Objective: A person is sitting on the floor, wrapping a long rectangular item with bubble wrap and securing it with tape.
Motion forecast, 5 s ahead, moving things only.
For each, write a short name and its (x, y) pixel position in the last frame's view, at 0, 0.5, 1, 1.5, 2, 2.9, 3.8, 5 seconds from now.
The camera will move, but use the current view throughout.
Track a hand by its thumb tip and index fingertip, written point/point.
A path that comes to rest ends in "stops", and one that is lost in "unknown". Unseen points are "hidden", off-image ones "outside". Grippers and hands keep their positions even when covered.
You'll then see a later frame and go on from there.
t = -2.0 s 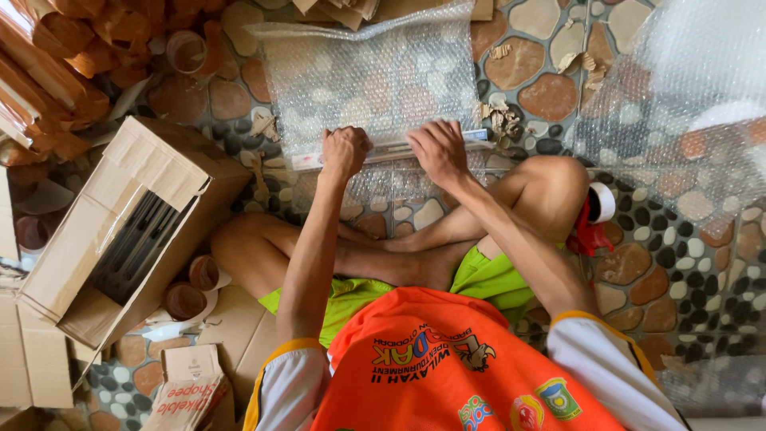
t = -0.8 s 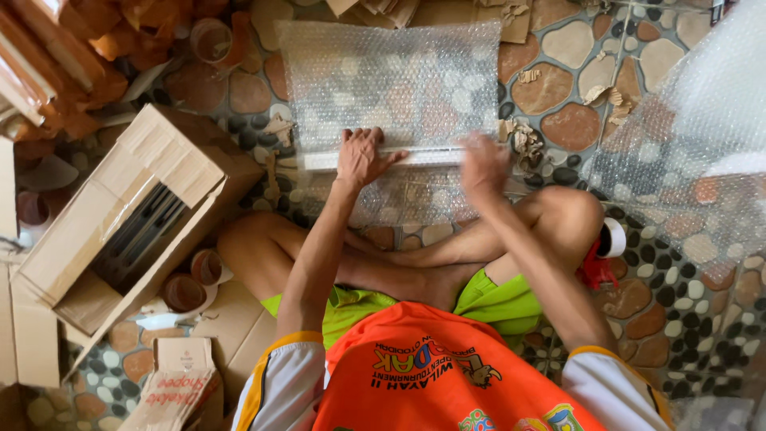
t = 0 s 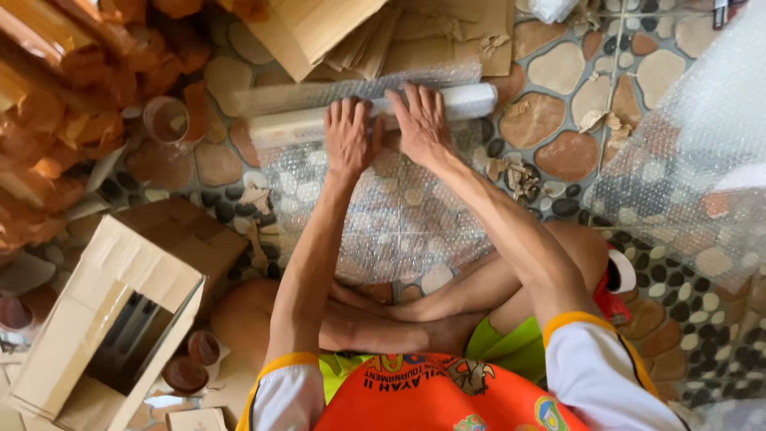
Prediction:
long narrow blue-and-white package: (373, 114) (358, 214) (453, 327) (452, 316) (449, 313) (423, 251) (453, 250) hidden
clear bubble wrap sheet: (373, 105) (358, 214) (453, 327) (452, 316) (449, 313) (423, 262) (453, 260) hidden
left hand: (387, 120)/(371, 111) (372, 215)/(380, 210) (457, 373)/(454, 337) (458, 364)/(453, 337) (456, 352)/(447, 322) (438, 309)/(428, 275) (478, 295)/(458, 266) (138, 338)/(133, 319)
right hand: (412, 132)/(386, 91) (412, 262)/(413, 208) (618, 317)/(655, 305) (609, 293)/(616, 289) (607, 310)/(616, 316) (625, 301)/(638, 293) (501, 348)/(508, 331) (413, 229)/(426, 217)

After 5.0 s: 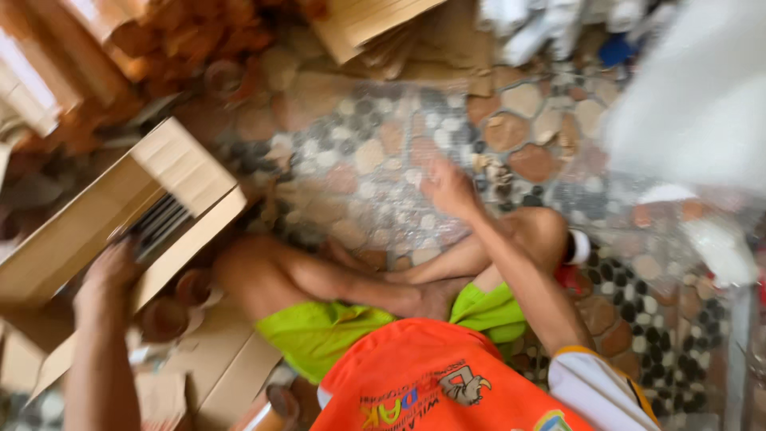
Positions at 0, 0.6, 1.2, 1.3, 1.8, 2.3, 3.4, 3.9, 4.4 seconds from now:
long narrow blue-and-white package: hidden hidden (98, 245) (114, 254) (391, 196) (392, 201) (393, 197) (389, 202) (396, 212)
clear bubble wrap sheet: (383, 168) (383, 168) (383, 168) (383, 168) (383, 168) (383, 168) (384, 144) (387, 147) (387, 156)
open cardboard box: (126, 239) (141, 248) (139, 237) stops
left hand: (144, 262)/(140, 249) (179, 253)/(169, 245) (122, 253)/(89, 252) (119, 260)/(81, 260) (400, 211)/(406, 190) (404, 215)/(404, 194) (292, 187)/(289, 188) (379, 209)/(383, 194) (406, 216)/(381, 208)
right hand: (421, 186)/(431, 180) (413, 239)/(400, 219) (407, 238)/(404, 233) (408, 238)/(407, 237) (405, 240)/(408, 235) (409, 239)/(413, 238) (426, 210)/(423, 191) (419, 218)/(432, 194) (419, 218)/(418, 202)

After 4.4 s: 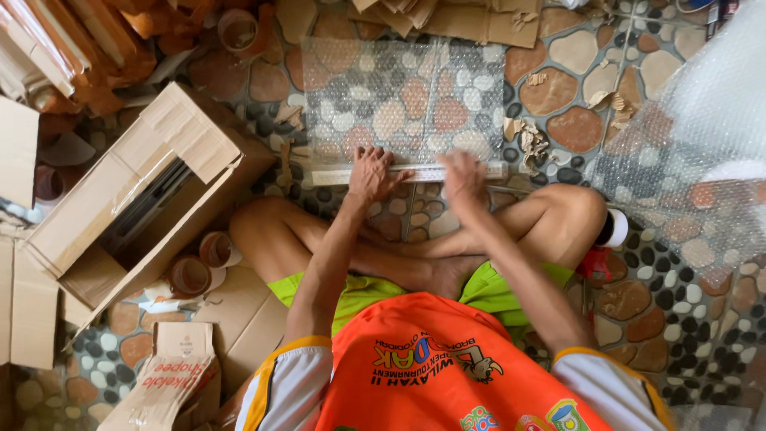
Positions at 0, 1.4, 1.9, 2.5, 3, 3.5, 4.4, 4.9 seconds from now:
long narrow blue-and-white package: (409, 174) (391, 160) (456, 222) (449, 220) (468, 233) (477, 248) (445, 135) (441, 138)
clear bubble wrap sheet: (403, 110) (392, 158) (458, 223) (450, 221) (469, 234) (479, 249) (445, 144) (441, 148)
left hand: (420, 178)/(394, 168) (391, 160)/(400, 144) (452, 275)/(457, 254) (458, 263)/(446, 225) (466, 274)/(461, 226) (470, 304)/(479, 268) (467, 181)/(452, 164) (466, 179)/(451, 162)
right hand: (436, 180)/(435, 163) (445, 187)/(436, 144) (647, 234)/(662, 230) (599, 280)/(597, 288) (497, 207)/(521, 215) (531, 218)/(557, 229) (608, 272)/(617, 270) (600, 280)/(603, 287)

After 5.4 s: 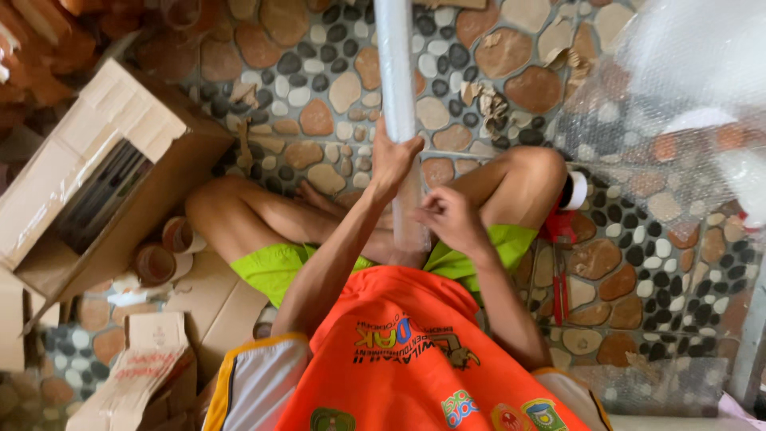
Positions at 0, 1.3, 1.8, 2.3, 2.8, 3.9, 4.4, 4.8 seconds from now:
long narrow blue-and-white package: (400, 108) hidden outside hidden hidden hidden hidden hidden
clear bubble wrap sheet: (400, 117) hidden outside hidden hidden hidden hidden hidden
long narrow package with purple pictures: hidden hidden hidden hidden hidden (351, 140) (375, 139) (378, 135)
clear bubble wrap sheet: hidden hidden (723, 96) (444, 73) (369, 100) (367, 91) stops
open cardboard box: (96, 186) (96, 186) (96, 186) (96, 186) (114, 183) (108, 184) stops
left hand: (422, 146)/(400, 126) (392, 152)/(354, 115) (390, 160)/(352, 118) (209, 155)/(212, 155) (145, 195)/(139, 197) (357, 156)/(360, 131) (380, 154)/(386, 127) (387, 153)/(387, 126)

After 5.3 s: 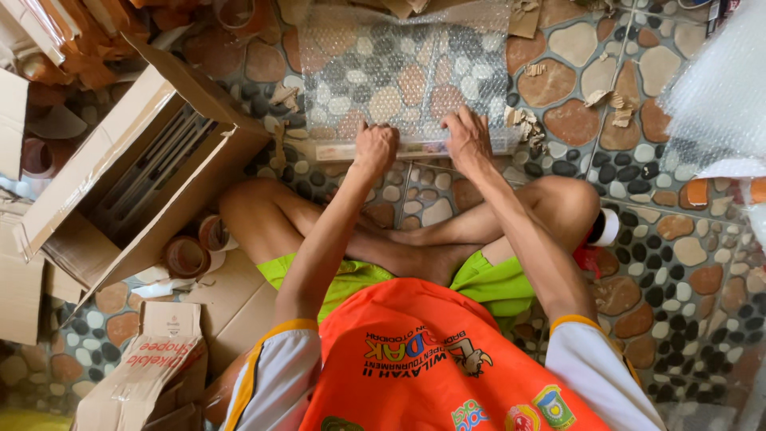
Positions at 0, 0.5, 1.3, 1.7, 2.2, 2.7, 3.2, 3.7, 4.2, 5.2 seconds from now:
long narrow package with purple pictures: (413, 150) (411, 150) (406, 140) (400, 79) (395, 71) (389, 154) (395, 169) (398, 169) (424, 172) (410, 162)
clear bubble wrap sheet: (405, 81) (403, 82) (400, 91) (402, 68) (394, 82) (388, 155) (393, 166) (398, 165) (424, 169) (410, 159)
left hand: (402, 147)/(398, 143) (411, 147)/(399, 140) (402, 142)/(389, 127) (406, 63)/(383, 20) (385, 87)/(387, 42) (374, 198)/(367, 164) (397, 221)/(402, 211) (402, 223)/(403, 207) (420, 233)/(409, 206) (425, 219)/(424, 202)
right hand: (446, 142)/(440, 130) (452, 164)/(458, 138) (396, 142)/(412, 117) (390, 97)/(407, 70) (384, 95)/(397, 66) (486, 112)/(481, 95) (582, 264)/(600, 257) (592, 277)/(591, 277) (495, 198)/(504, 189) (583, 261)/(588, 260)

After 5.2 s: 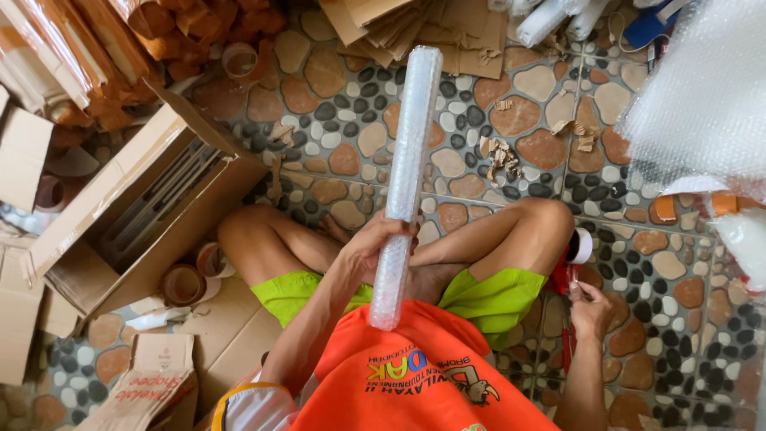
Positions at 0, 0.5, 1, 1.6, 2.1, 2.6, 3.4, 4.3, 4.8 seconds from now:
long narrow package with purple pictures: (405, 188) (412, 189) (428, 205) (400, 179) (390, 160) (370, 156) (597, 60) outside outside
clear bubble wrap sheet: (405, 188) (412, 189) (428, 205) (400, 179) (390, 160) (370, 156) (597, 60) outside outside
open cardboard box: (146, 201) (146, 201) (146, 201) (146, 201) (146, 201) (146, 201) (146, 201) (179, 176) (199, 153)
left hand: (420, 238)/(419, 224) (421, 241)/(420, 228) (437, 263)/(434, 245) (417, 228)/(425, 218) (417, 206)/(423, 193) (418, 210)/(402, 197) (176, 193)/(167, 198) (208, 180)/(202, 183) unknown
right hand: (574, 281)/(579, 281) (567, 303)/(570, 309) (428, 226)/(453, 218) (571, 292)/(578, 286) (560, 309)/(570, 316) (422, 257)/(430, 244) (553, 126)/(588, 116) (585, 130)/(600, 121) (665, 126)/(693, 112)

